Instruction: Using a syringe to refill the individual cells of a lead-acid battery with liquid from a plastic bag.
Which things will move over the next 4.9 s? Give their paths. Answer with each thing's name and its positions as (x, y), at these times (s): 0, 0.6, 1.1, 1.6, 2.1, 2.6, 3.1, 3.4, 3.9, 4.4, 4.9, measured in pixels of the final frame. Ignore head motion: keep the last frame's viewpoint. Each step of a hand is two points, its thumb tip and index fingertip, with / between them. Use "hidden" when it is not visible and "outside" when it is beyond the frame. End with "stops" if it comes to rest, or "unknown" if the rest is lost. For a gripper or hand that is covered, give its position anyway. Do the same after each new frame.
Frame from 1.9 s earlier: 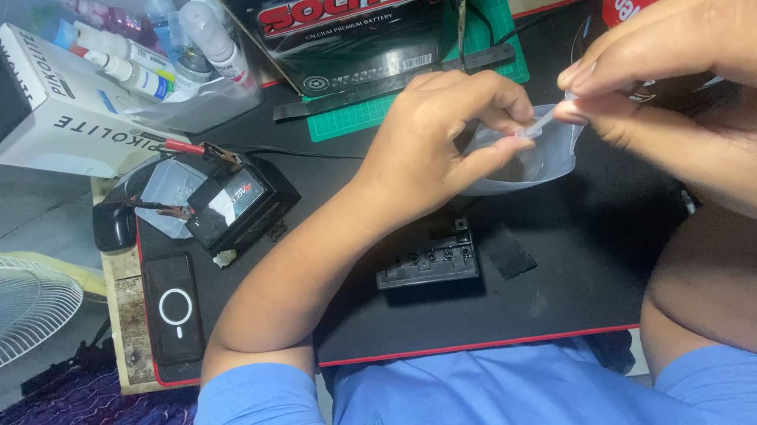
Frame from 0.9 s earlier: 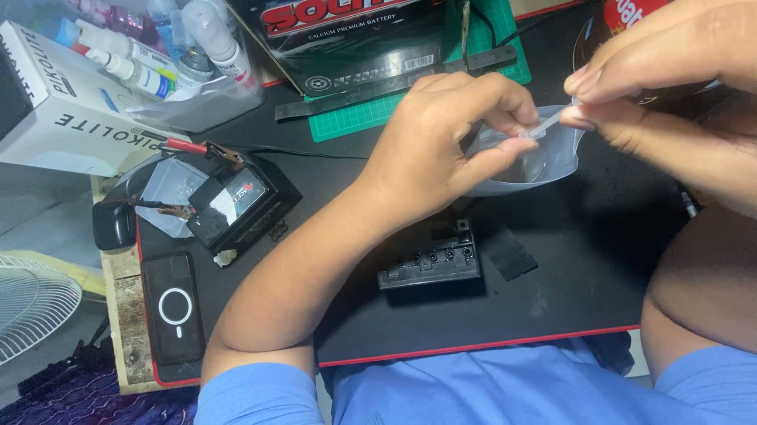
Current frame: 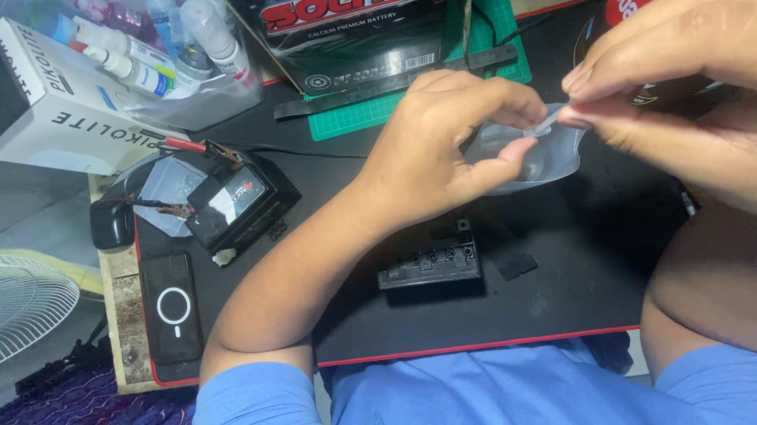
thin clear plastic syringe: (538, 130) (531, 105) (525, 93) (587, 40) (609, 134) (460, 247) (449, 255) (434, 266) stops
left hand: (531, 143)/(535, 121) (512, 109)/(521, 93) (503, 105)/(496, 43) (483, 171)/(468, 87) (370, 237)/(379, 192) (408, 316)/(411, 209) (410, 315)/(413, 206) (399, 301)/(408, 199) (403, 313)/(410, 199) (404, 313)/(411, 205) (404, 311)/(409, 205)
right hand: (563, 118)/(572, 87) (536, 120)/(533, 17) (521, 103)/(542, 2) (582, 32)/(581, 29) (604, 133)/(598, 95) (461, 242)/(545, 209) (452, 246)/(520, 227) (439, 264)/(487, 255) (441, 257)/(480, 243) (445, 252)/(494, 245) (448, 259)/(484, 246)

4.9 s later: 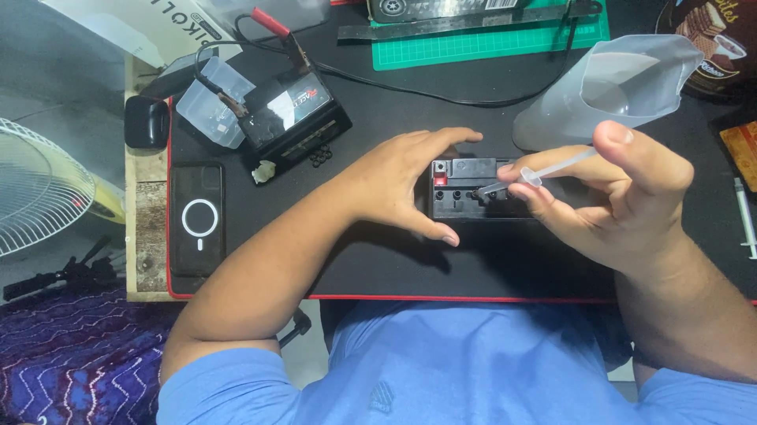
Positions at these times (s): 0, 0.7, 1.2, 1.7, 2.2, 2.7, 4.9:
left hand: (454, 246)/(478, 140) (454, 246)/(477, 141) (455, 245)/(478, 142) (455, 245)/(478, 142) (455, 244)/(476, 148) (455, 244)/(473, 154) (571, 146)/(581, 95)
right hand: (526, 186)/(612, 142) (525, 189)/(586, 135) (523, 187)/(571, 140) (518, 180)/(565, 144) (517, 183)/(553, 154) (515, 184)/(536, 164) unknown

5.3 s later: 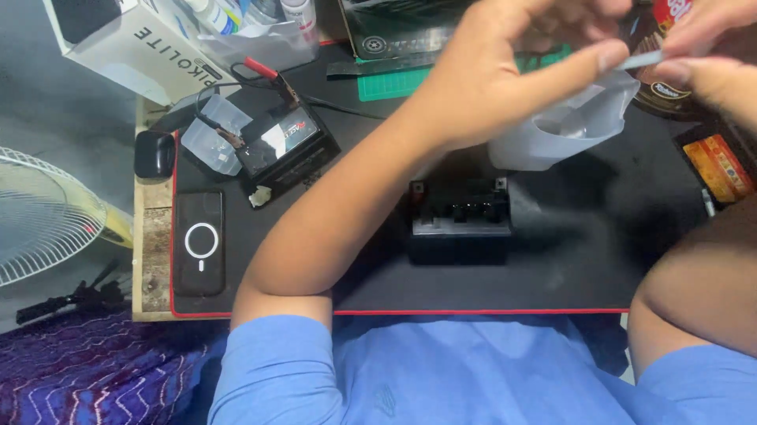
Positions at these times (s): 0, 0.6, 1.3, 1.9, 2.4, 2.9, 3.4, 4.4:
thin clear plastic syringe: (641, 60) (594, 80) (593, 80) (597, 80) (601, 77) (608, 69) stops
left hand: (610, 60)/(620, 17) (600, 76)/(614, 23) (588, 80)/(617, 14) (596, 78)/(605, 30) (601, 77)/(604, 33) (607, 79)/(604, 35) (606, 81)/(600, 40) (606, 82)/(599, 45)
right hand: (661, 64)/(667, 48) (587, 74)/(597, 66) (611, 75)/(592, 73) (610, 74)/(598, 71) (621, 66)/(607, 71) (620, 58)/(623, 57) (632, 56)/(639, 41) (637, 63)/(647, 39)

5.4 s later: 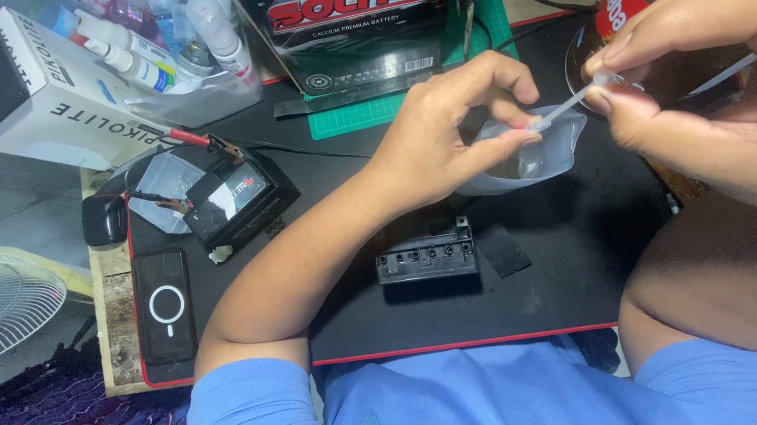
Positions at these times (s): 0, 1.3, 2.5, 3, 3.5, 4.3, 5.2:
thin clear plastic syringe: (539, 125) (541, 123) (532, 106) (529, 74) (614, 41) (425, 250) (418, 257)
left hand: (538, 135)/(525, 102) (538, 136)/(526, 101) (528, 118)/(513, 91) (514, 90)/(506, 43) (410, 80)/(413, 32) (341, 227)/(391, 205) (349, 233)/(402, 222)
right hand: (589, 95)/(602, 72) (591, 100)/(602, 73) (541, 111)/(537, 30) (512, 88)/(521, 4) (590, 44)/(567, 35) (431, 250)/(484, 222) (429, 259)/(452, 243)

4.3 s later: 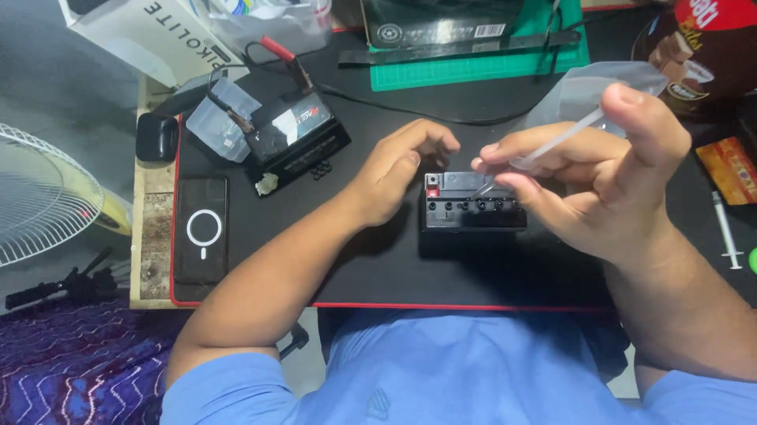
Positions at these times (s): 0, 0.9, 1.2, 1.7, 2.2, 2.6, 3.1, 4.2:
thin clear plastic syringe: (515, 166) (496, 183) (495, 182) (510, 185) (514, 183) (512, 182) (510, 182) (507, 186)
left hand: (416, 153)/(454, 153) (421, 162)/(458, 174) (420, 162)/(456, 176) stops
right hand: (504, 183)/(610, 114) (495, 198)/(555, 150) (491, 194)/(557, 138) (503, 185)/(532, 152) (506, 187)/(592, 156) (509, 191)/(580, 155) (511, 190)/(568, 149) (505, 197)/(531, 169)

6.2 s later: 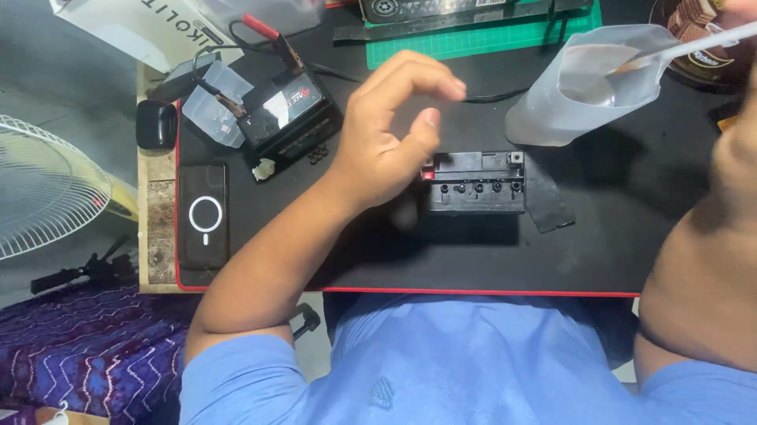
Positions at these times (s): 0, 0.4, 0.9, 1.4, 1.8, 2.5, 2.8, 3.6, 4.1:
thin clear plastic syringe: (692, 47) (630, 62) (635, 51) (642, 41) (650, 37) (651, 41) (651, 43) (649, 49) (646, 47)
left hand: (436, 113)/(457, 104) (604, 56)/(607, 45) (642, 57)/outside (657, 45)/outside (660, 46)/outside (653, 41)/outside (649, 46)/outside (641, 50)/(645, 20) (638, 51)/(647, 13)
right hand: outside/(711, 15) (682, 36)/(691, 11) (660, 39)/(673, 24) (657, 28)/(672, 24) (664, 20)/(671, 23) (670, 21)/(679, 29) (693, 24)/(707, 32) (747, 30)/outside (723, 19)/(756, 15)

